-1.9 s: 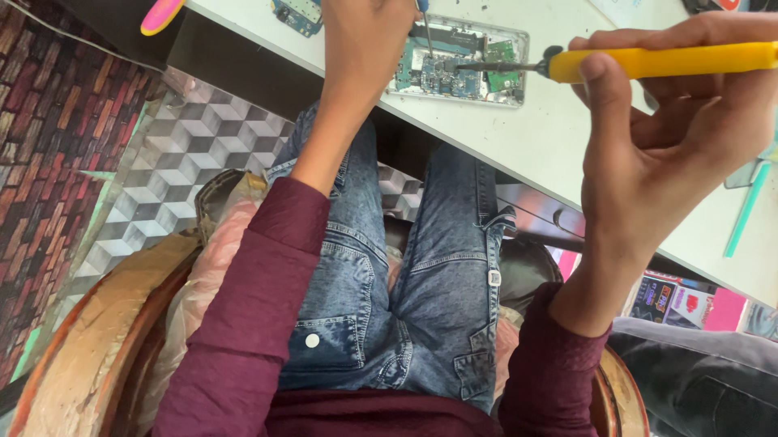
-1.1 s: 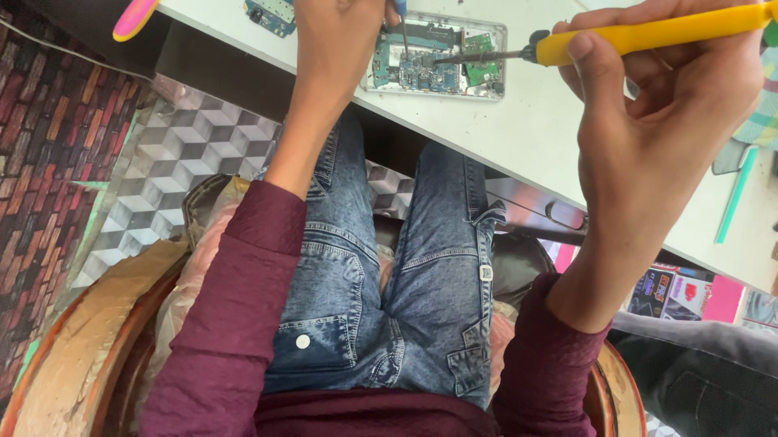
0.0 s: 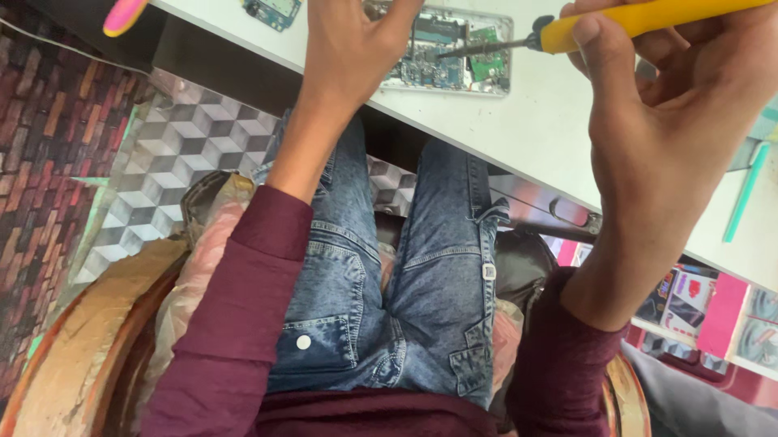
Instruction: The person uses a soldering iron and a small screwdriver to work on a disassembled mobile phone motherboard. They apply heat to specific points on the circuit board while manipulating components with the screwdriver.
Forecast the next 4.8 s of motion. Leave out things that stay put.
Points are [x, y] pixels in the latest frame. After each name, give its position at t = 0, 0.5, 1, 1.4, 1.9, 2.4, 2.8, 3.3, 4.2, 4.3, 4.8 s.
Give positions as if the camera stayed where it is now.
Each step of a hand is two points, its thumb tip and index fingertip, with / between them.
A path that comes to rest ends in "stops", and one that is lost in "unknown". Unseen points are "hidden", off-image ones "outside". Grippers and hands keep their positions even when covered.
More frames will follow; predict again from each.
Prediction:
yellow soldering iron: [632, 21] [620, 62] [620, 59] [613, 63] stops
left hand: outside/[398, 6] outside outside outside outside outside outside outside outside outside outside
right hand: [596, 44]/outside [575, 70]/[618, 54] [578, 78]/[616, 59] [572, 75]/[611, 61] [566, 66]/[609, 57] [564, 64]/[605, 57] [562, 65]/[605, 56] stops

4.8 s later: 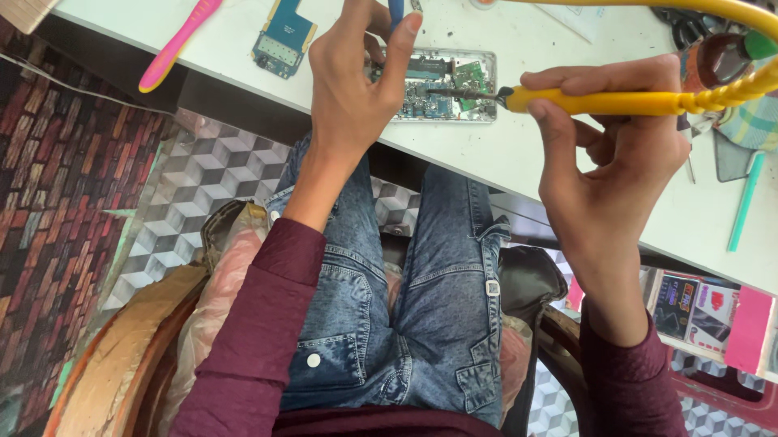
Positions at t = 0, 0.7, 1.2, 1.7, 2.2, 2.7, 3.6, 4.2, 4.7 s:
yellow soldering iron: [586, 103] [585, 107] [583, 108] [685, 25] [653, 35] [625, 43] [607, 81] [609, 87] [603, 90]
small blue-handled screwdriver: [396, 13] [398, 14] [399, 16] [409, 16] [408, 14] [406, 19] [407, 27] [411, 33] [411, 35]
left hand: [413, 20]/outside [413, 25]/outside [413, 22]/[397, 9] [420, 28]/outside [423, 26]/outside [423, 27]/outside [423, 25]/[413, 14] [427, 29]/[414, 25] [425, 32]/[413, 30]
right hand: [540, 102]/[577, 92] [537, 103]/[577, 92] [538, 104]/[572, 96] [665, 38]/[691, 20] outside [618, 78]/[637, 39] [585, 110]/[626, 70] [588, 117]/[623, 82] [584, 117]/[615, 86]

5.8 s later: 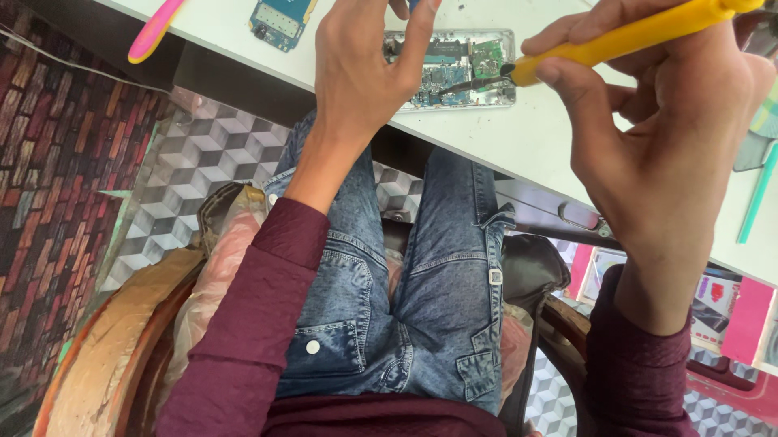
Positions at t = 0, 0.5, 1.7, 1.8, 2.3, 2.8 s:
right hand: [563, 68]/[593, 50] [565, 77]/[593, 63] [575, 80]/[603, 56] [575, 81]/[602, 57] [580, 95]/[608, 65] [578, 93]/[610, 73]

